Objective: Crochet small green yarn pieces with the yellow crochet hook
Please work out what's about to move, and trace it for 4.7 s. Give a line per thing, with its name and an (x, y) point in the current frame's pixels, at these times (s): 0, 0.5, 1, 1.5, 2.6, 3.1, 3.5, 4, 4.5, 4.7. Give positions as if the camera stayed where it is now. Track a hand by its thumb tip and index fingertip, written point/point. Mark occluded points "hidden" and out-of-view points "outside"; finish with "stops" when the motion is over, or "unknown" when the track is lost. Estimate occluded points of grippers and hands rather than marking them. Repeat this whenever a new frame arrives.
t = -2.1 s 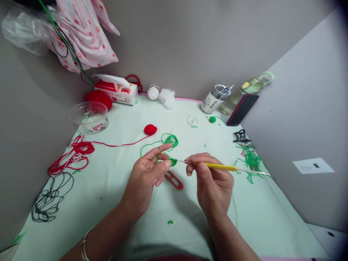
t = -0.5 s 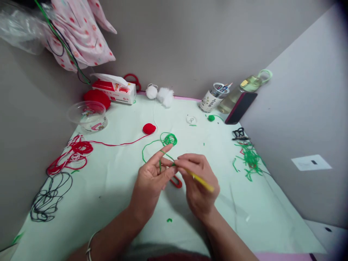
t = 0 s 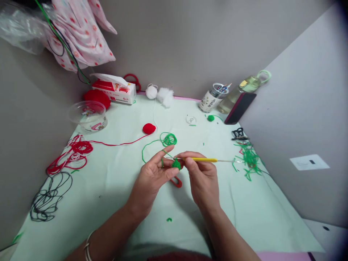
yellow crochet hook: (204, 160) (205, 154) (208, 188) (194, 190) (204, 177) (209, 165) (219, 162) (210, 163) (215, 159) (192, 191)
small green crocheted piece: (176, 165) (184, 149) (172, 174) (175, 177) (178, 177) (175, 176) (168, 170) (173, 164) (165, 174) (173, 178)
left hand: (180, 165)/(174, 145) (177, 161)/(176, 152) (175, 159)/(175, 146) (181, 163)/(170, 144) (179, 161)/(174, 144) (180, 165)/(179, 149) (175, 160)/(173, 149) (178, 162)/(175, 147) (175, 160)/(172, 147) (178, 162)/(174, 147)
right hand: (186, 157)/(180, 156) (194, 150)/(189, 151) (183, 172)/(176, 168) (181, 170)/(172, 165) (187, 165)/(180, 162) (186, 163)/(179, 162) (193, 162)/(185, 161) (192, 160)/(184, 161) (191, 161)/(183, 160) (184, 168)/(175, 165)

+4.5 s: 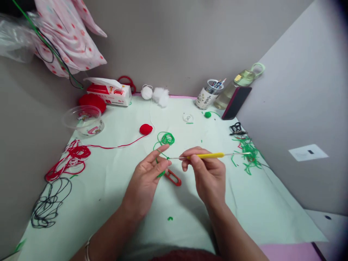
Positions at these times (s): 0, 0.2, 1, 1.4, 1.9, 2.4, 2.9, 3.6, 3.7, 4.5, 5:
yellow crochet hook: (209, 155) (188, 189) (208, 157) (207, 158) (205, 157) (213, 161) (192, 186) (199, 161) (199, 160) (196, 187) (199, 172)
small green crocheted piece: (162, 173) (169, 177) (163, 177) (162, 178) (164, 179) (157, 178) (161, 180) (164, 180) (167, 182) (177, 180) (169, 181)
left hand: (170, 159)/(168, 146) (173, 161)/(170, 146) (171, 162)/(166, 161) (172, 163)/(167, 163) (174, 164)/(164, 142) (169, 162)/(169, 147) stops
right hand: (187, 159)/(178, 159) (180, 166)/(170, 164) (191, 157)/(184, 159) (188, 158)/(181, 160) (184, 161)/(177, 163) (192, 160)/(185, 161) (179, 168)/(170, 164) (181, 159)/(173, 161) (180, 160)/(172, 161) (181, 167)/(172, 164) (176, 167)/(168, 164)

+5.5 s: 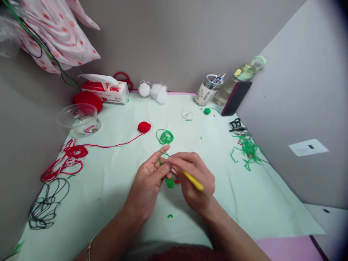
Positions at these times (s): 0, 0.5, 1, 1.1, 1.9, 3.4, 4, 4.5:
yellow crochet hook: (192, 181) (192, 178) (201, 157) (203, 158) (205, 160) (202, 148) (203, 177) (205, 149)
small green crocheted piece: (170, 183) (159, 181) (171, 163) (172, 165) (167, 173) (170, 164) (174, 179) (170, 179)
loose coil of green yarn: (166, 136) (166, 136) (166, 136) (166, 136) (166, 136) (165, 146) stops
left hand: (171, 159)/(168, 144) (172, 159)/(170, 145) (174, 163)/(172, 146) (173, 161)/(171, 145) (171, 159)/(168, 143) (181, 169)/(174, 149) (174, 161)/(173, 148) (178, 170)/(177, 152)
right hand: (181, 162)/(171, 160) (176, 165)/(167, 161) (182, 157)/(174, 159) (181, 159)/(173, 159) (186, 157)/(179, 157) (192, 146)/(186, 148) (183, 165)/(173, 161) (190, 147)/(185, 149)

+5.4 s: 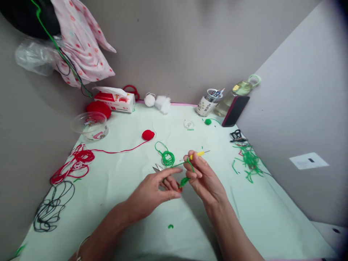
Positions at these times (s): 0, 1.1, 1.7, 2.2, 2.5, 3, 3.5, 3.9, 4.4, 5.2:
yellow crochet hook: (197, 155) (257, 171) (232, 163) (225, 159) (225, 151) (227, 157) (217, 158) (225, 159) (192, 163) (171, 175)
small green crocheted piece: (184, 181) (243, 223) (213, 195) (210, 191) (212, 187) (205, 177) (190, 199) (180, 172) stops
loose coil of green yarn: (167, 158) (131, 164) hidden hidden hidden (146, 149) (146, 149) (145, 150) (144, 151) (145, 158)
left hand: (183, 195)/(185, 172) (128, 145)/(125, 140) (193, 124)/(191, 119) unknown
right hand: (194, 154)/(189, 154) (267, 191)/(242, 205) (231, 169)/(228, 179) (223, 163)/(219, 172) (221, 152)/(216, 158) (214, 152)/(204, 153) (204, 155)/(195, 161) (215, 156)/(207, 166) (174, 159)/(167, 167) (151, 179)/(152, 183)

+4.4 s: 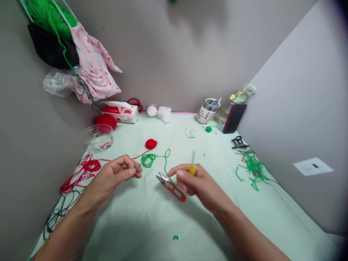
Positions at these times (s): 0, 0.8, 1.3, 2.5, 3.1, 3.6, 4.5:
yellow crochet hook: (192, 170) (174, 183) (175, 182) (197, 133) (196, 129) (186, 133) (187, 165)
small coil of white wire: (190, 132) (190, 132) (190, 132) (190, 132) (190, 132) (182, 134) (183, 138)
left hand: (138, 168)/(131, 173) (156, 181)/(147, 187) (155, 173)/(149, 182) (163, 177)/(165, 179) (165, 177)/(164, 180) (165, 175)/(163, 179) (165, 171)/(164, 175)
right hand: (175, 168)/(169, 175) (154, 187)/(155, 192) (156, 186)/(156, 185) (192, 136)/(190, 139) (193, 135)/(195, 130) (184, 137)/(185, 133) (175, 174)/(176, 177)

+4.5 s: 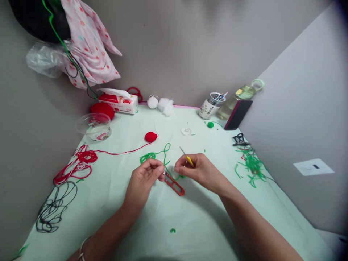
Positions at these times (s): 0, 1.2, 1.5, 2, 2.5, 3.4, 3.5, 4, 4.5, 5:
yellow crochet hook: (189, 160) (187, 174) (181, 178) (183, 171) (187, 168) (184, 166) (187, 165) (199, 174) (200, 170) (193, 164)
loose coil of green yarn: (147, 158) (149, 158) (149, 158) (149, 159) (148, 160) (161, 166) (160, 165) (157, 163) (153, 160) (151, 157)
left hand: (165, 165)/(164, 169) (167, 168)/(164, 168) (163, 166)/(160, 165) (167, 170)/(165, 170) (169, 170)/(168, 172) (178, 190)/(174, 198) (177, 188)/(175, 198) (169, 152)/(179, 157) (177, 163)/(181, 160) (172, 157)/(172, 155)
right hand: (175, 169)/(176, 173) (170, 174)/(170, 179) (167, 180)/(168, 186) (168, 172)/(169, 177) (171, 169)/(173, 175) (174, 164)/(176, 171) (176, 164)/(177, 171) (185, 173)/(186, 180) (186, 168)/(185, 175) (179, 165)/(180, 170)

